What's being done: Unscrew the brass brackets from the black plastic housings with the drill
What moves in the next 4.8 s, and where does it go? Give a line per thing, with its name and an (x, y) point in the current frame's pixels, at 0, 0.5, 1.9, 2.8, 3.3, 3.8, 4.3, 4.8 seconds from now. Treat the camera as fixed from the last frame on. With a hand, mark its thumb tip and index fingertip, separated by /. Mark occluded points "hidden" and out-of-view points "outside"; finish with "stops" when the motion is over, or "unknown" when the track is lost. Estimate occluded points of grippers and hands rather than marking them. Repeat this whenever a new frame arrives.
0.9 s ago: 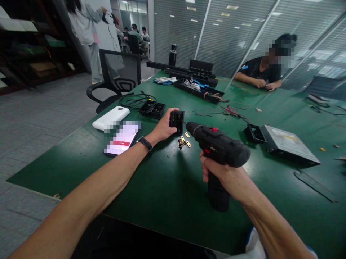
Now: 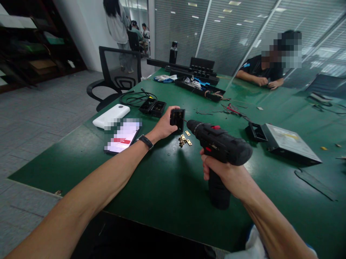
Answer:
right hand: (200, 157)/(201, 157) (200, 157)/(202, 160) (199, 158)/(204, 160) (200, 158)/(202, 159) (199, 158)/(205, 165) (199, 161)/(205, 165) (198, 158)/(199, 156) (195, 158)/(202, 164)

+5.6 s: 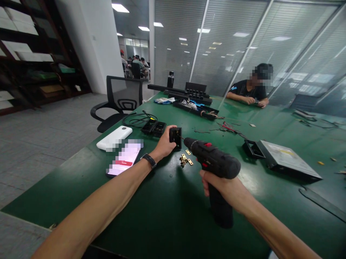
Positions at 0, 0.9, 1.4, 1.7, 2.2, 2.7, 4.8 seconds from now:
right hand: (197, 173)/(205, 187) (200, 176)/(202, 178) (200, 174)/(203, 180) (200, 175)/(201, 179) (199, 175)/(205, 182) stops

